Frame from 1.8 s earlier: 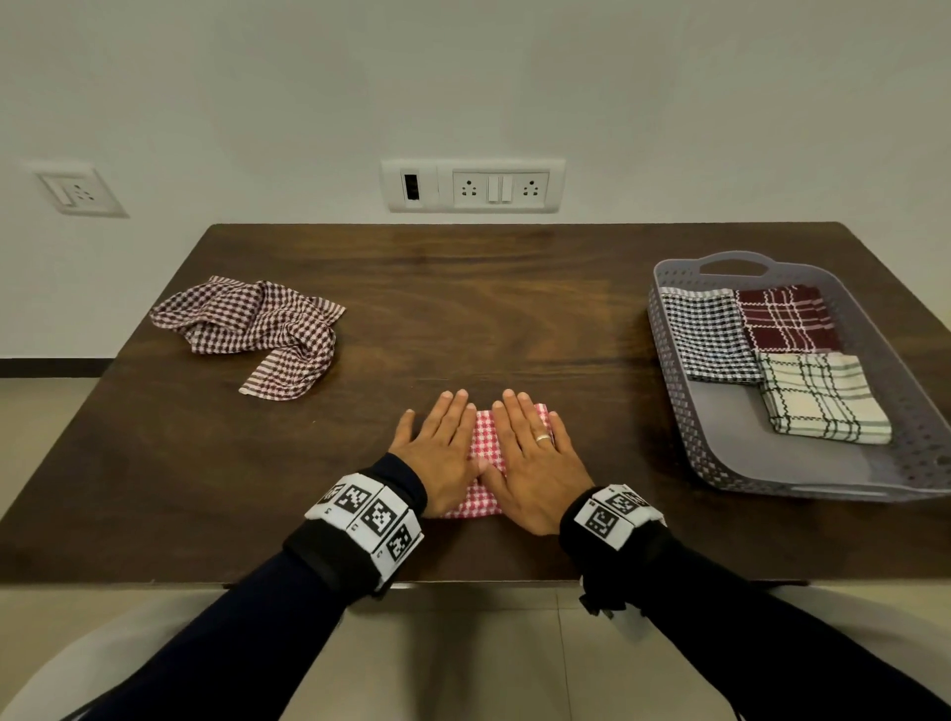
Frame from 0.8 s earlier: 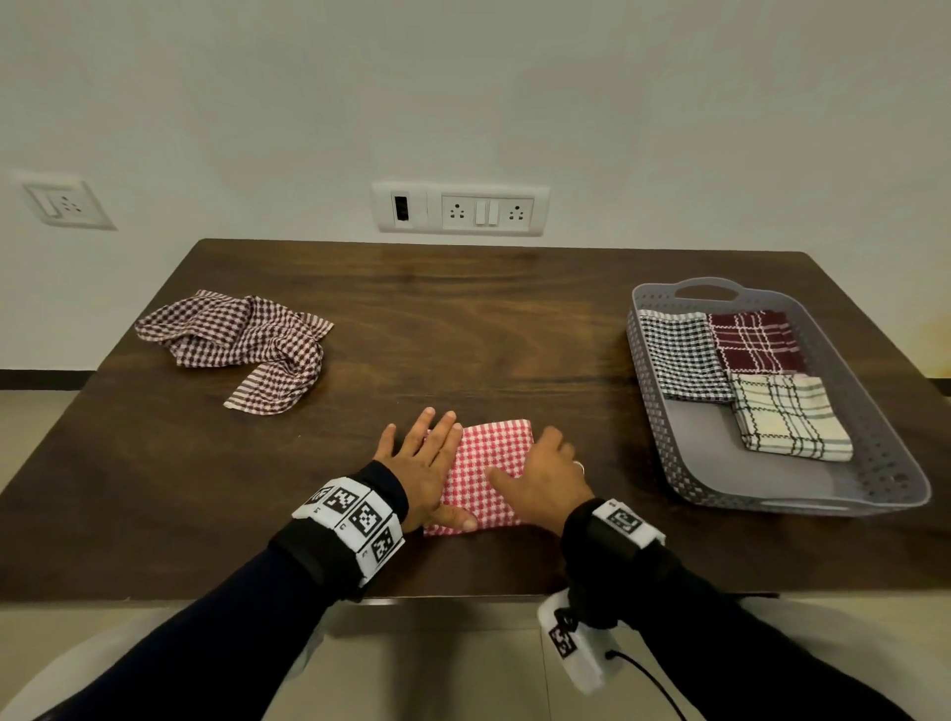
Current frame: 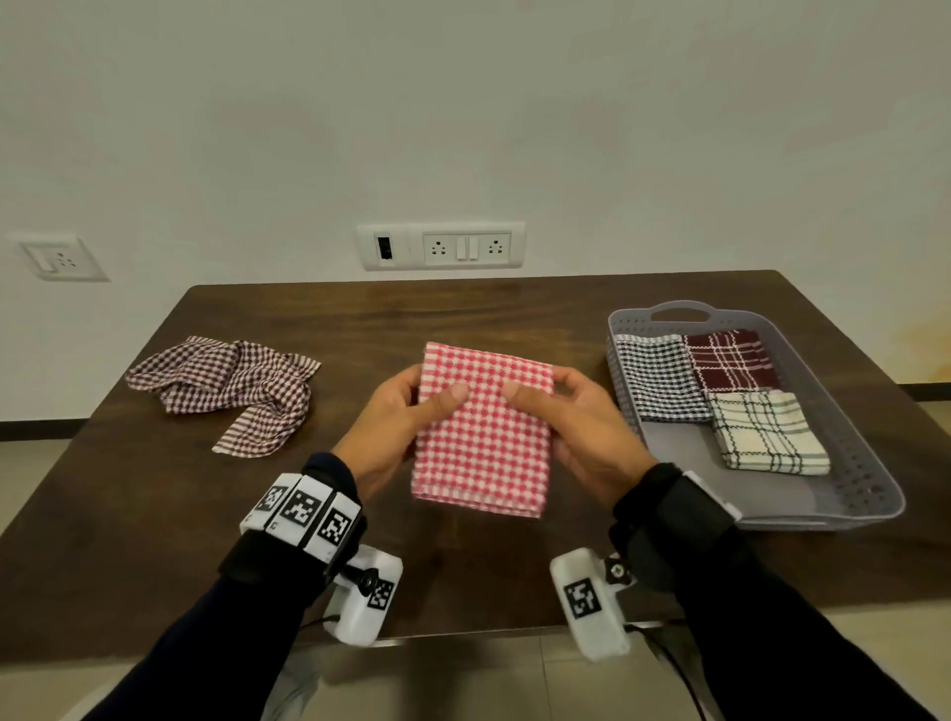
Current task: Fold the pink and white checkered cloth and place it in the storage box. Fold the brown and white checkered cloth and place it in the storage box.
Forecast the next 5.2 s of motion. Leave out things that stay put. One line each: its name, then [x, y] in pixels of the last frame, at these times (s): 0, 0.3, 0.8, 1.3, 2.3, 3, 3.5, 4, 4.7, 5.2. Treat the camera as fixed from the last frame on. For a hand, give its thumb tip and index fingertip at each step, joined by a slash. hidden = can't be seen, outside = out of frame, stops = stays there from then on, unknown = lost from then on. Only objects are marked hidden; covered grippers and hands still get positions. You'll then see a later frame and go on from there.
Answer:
pink and white checkered cloth: [483, 430] [519, 403] [747, 393] [713, 430] [693, 458] [680, 446] [679, 457] stops
brown and white checkered cloth: [233, 382] [233, 382] [233, 382] [233, 382] [233, 382] [233, 382] [233, 382] [228, 379] [379, 429] [426, 431]
left hand: [462, 394]/[460, 376] [455, 363]/[460, 369] [447, 373]/[447, 378] [455, 377]/[454, 380] [460, 383]/[457, 389] [463, 390]/[455, 393] [378, 362]/[378, 361] [286, 448]/[254, 426] [458, 432]/[461, 423] [460, 359]/[459, 358]
right hand: [503, 403]/[516, 377] [524, 418]/[531, 376] [752, 411]/[753, 380] [726, 446]/[703, 425] [703, 474]/[713, 452] [693, 498]/[694, 497] [586, 411]/[578, 416] [432, 512]/[430, 509] [482, 435]/[473, 402] [461, 417]/[473, 411]

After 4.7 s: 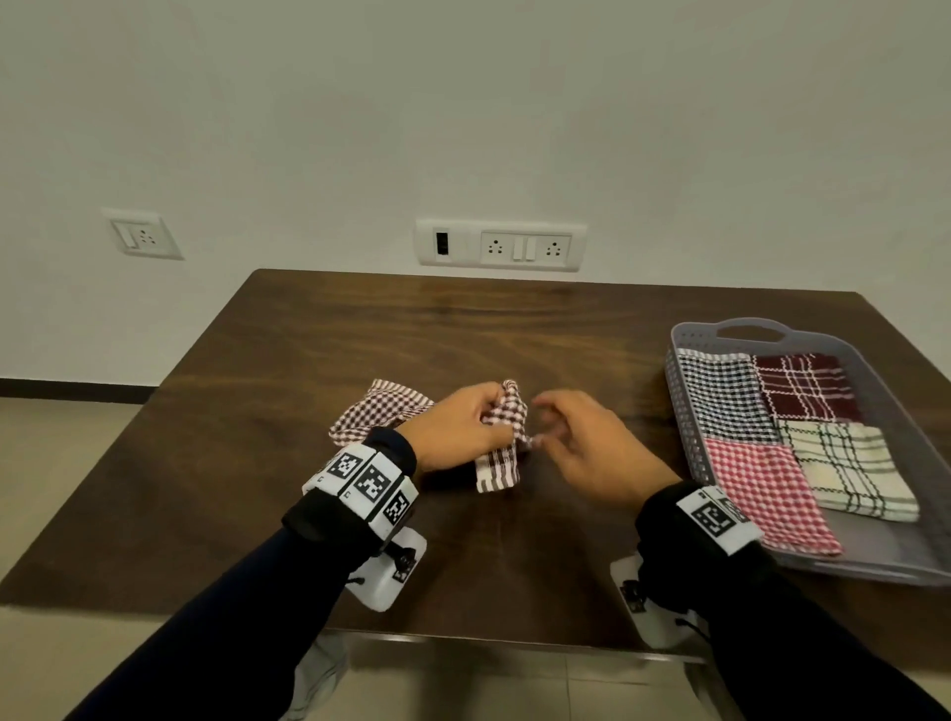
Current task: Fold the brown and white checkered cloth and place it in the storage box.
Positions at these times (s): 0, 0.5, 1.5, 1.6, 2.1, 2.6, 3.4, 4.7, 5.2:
brown and white checkered cloth: [438, 424] [495, 431] [473, 374] [476, 370] [485, 286] [485, 447] [490, 480] [505, 453] [503, 546]
left hand: [515, 434]/[520, 425] [532, 360]/[529, 359] [247, 252]/[249, 252] [252, 254]/[254, 262] [231, 232]/[233, 241] [326, 390]/[302, 371] [480, 479]/[457, 396] [420, 413]/[421, 427] [393, 528]/[396, 536]
right hand: [539, 440]/[531, 405] [523, 419]/[536, 414] [728, 322]/[711, 323] [723, 304]/[710, 319] [761, 142]/[741, 159] [475, 582]/[479, 567] [515, 557]/[530, 502] [597, 460]/[602, 460] [602, 596]/[611, 586]

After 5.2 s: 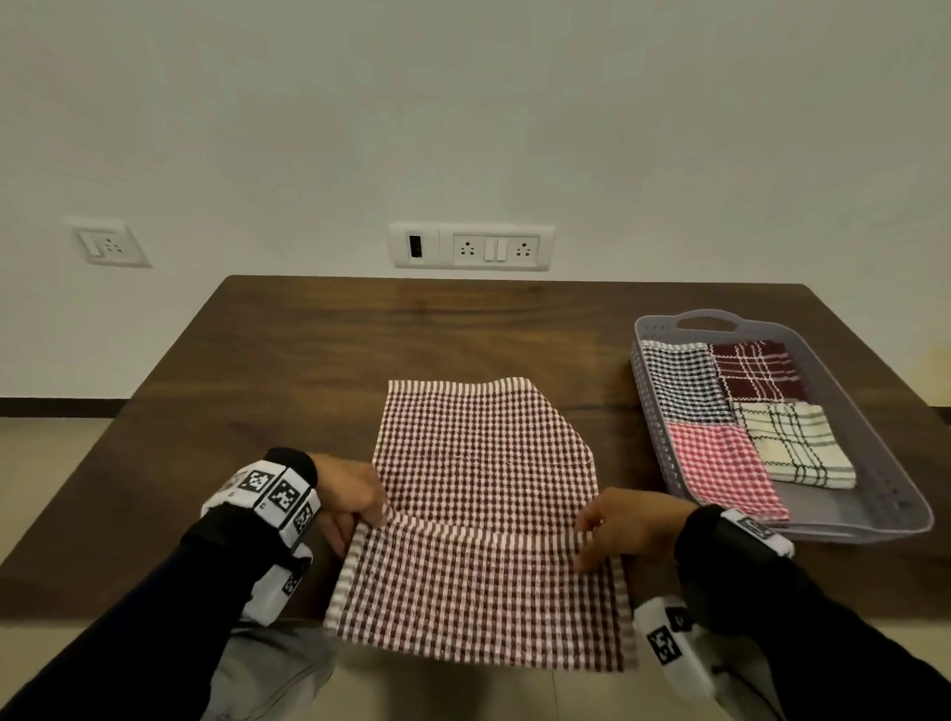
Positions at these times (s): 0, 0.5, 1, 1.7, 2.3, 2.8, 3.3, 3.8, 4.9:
brown and white checkered cloth: [481, 523] [476, 483] [484, 529] [486, 520] [487, 512] [487, 513] [488, 543] [490, 529] [490, 516]
left hand: [377, 520]/[380, 527] [399, 440]/[392, 444] [401, 459]/[403, 452] [401, 435]/[398, 441] [401, 438]/[395, 442] [400, 438]/[397, 441] [389, 469]/[392, 468] [392, 446]/[384, 452] [491, 512]/[476, 443]
right hand: [576, 569]/[584, 560] [554, 471]/[579, 473] [584, 474]/[601, 489] [580, 470]/[598, 480] [575, 460]/[592, 464] [566, 459]/[587, 439] [582, 481]/[597, 470] [591, 446]/[603, 456] [489, 538]/[506, 462]

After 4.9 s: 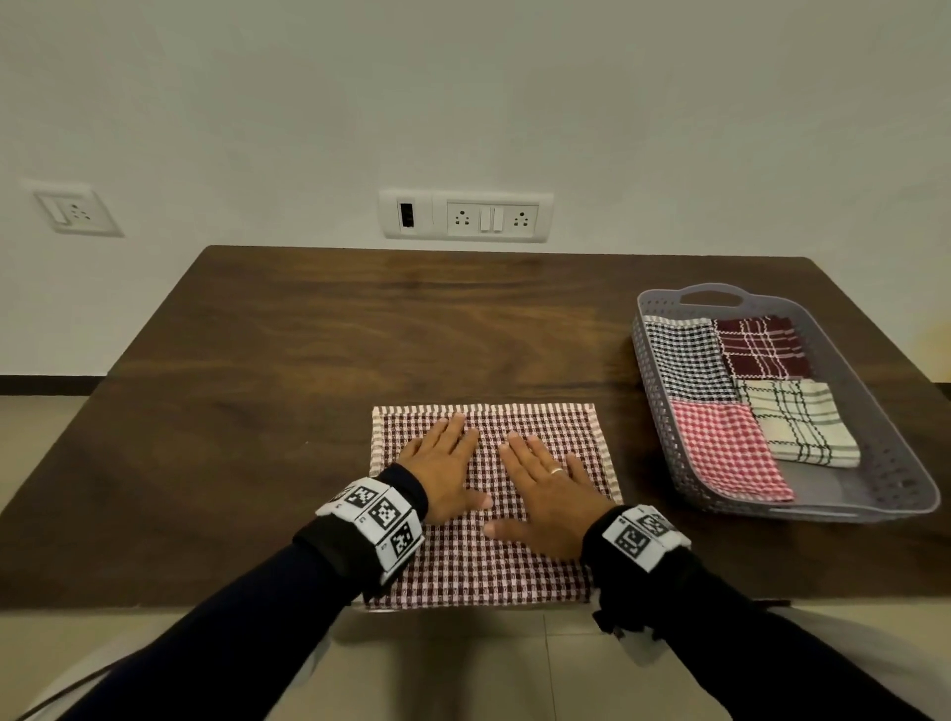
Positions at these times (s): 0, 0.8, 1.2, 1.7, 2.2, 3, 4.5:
brown and white checkered cloth: [487, 498] [496, 462] [498, 477] [496, 498] [494, 477] [495, 460] [509, 471]
left hand: [489, 494]/[473, 424] [503, 530]/[492, 466] [495, 541]/[460, 468] [435, 615]/[434, 493] [386, 459]/[382, 468] [400, 414]/[364, 416] [511, 494]/[498, 435]
right hand: [486, 522]/[504, 443] [505, 548]/[501, 486] [514, 555]/[547, 477] [598, 620]/[563, 500] [607, 483]/[595, 472] [600, 435]/[616, 439] [569, 471]/[629, 451]

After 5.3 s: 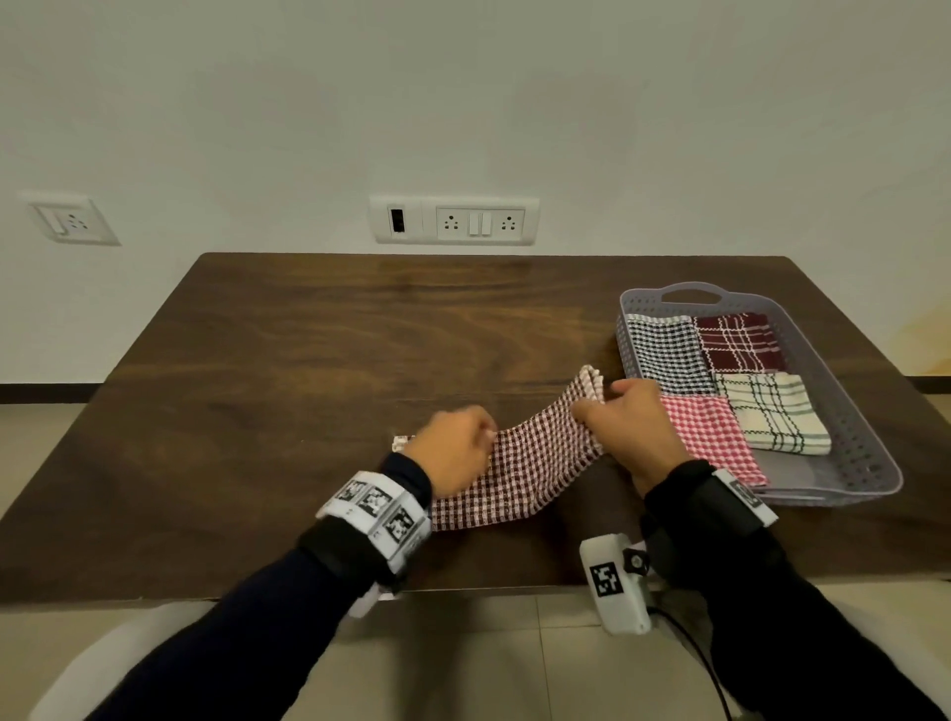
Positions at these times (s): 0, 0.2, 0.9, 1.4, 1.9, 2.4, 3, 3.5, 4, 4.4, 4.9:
brown and white checkered cloth: [514, 467] [476, 479] [456, 467] [436, 480] [446, 479] [455, 474] [468, 464] [528, 393] [768, 376] [808, 408] [803, 430]
left hand: [489, 434]/[494, 432] [431, 411]/[440, 428] [420, 399]/[408, 431] [422, 457]/[412, 452] [444, 420]/[432, 392] [469, 469]/[449, 424] [476, 459]/[456, 403] [514, 348]/[512, 337] [504, 355]/[500, 362] [512, 365]/[506, 363] [510, 368]/[503, 363]
right hand: [569, 403]/[594, 396] [523, 412]/[530, 415] [407, 471]/[419, 453] [445, 480]/[456, 430] [434, 491]/[464, 437] [457, 491]/[473, 428] [480, 454]/[482, 435] [546, 391]/[550, 366] [790, 387]/[784, 352] [827, 414]/[818, 386] [824, 442]/[848, 426]

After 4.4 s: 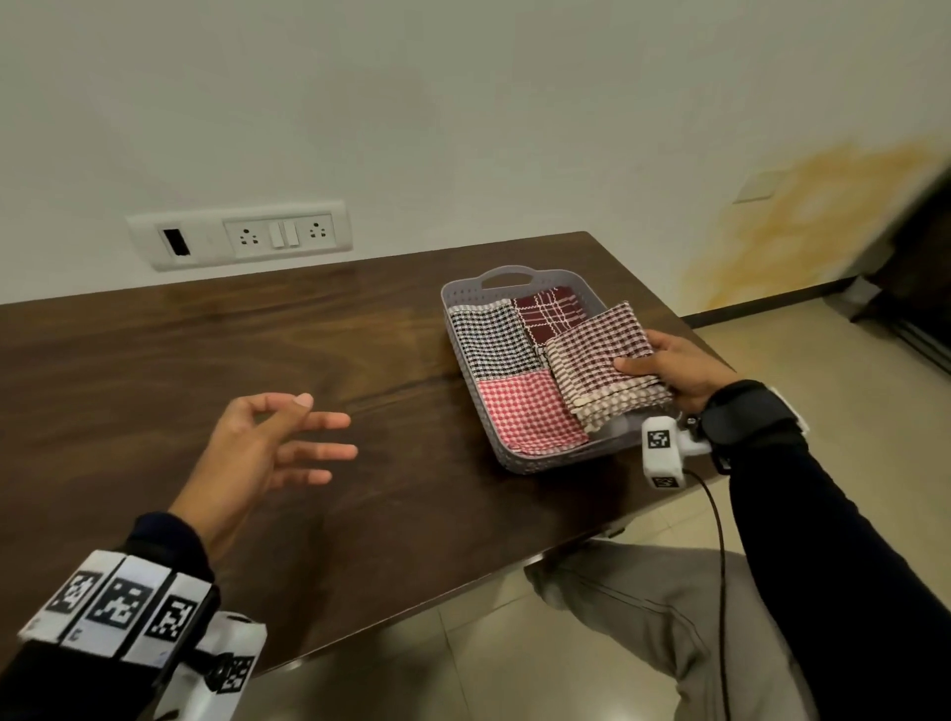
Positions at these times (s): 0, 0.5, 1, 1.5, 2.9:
brown and white checkered cloth: [605, 366] [607, 385] [598, 389] [592, 378] [418, 358]
grey plastic storage basket: [553, 369] [553, 369] [553, 369] [553, 369] [379, 411]
left hand: [305, 392]/[304, 390] [303, 396]/[301, 390] [298, 395]/[292, 389] [305, 396]/[296, 386] [326, 510]/[278, 466]
right hand: [618, 368]/[610, 344] [625, 391]/[640, 372] [615, 373]/[625, 347] [593, 424]/[612, 414] [502, 441]/[502, 428]

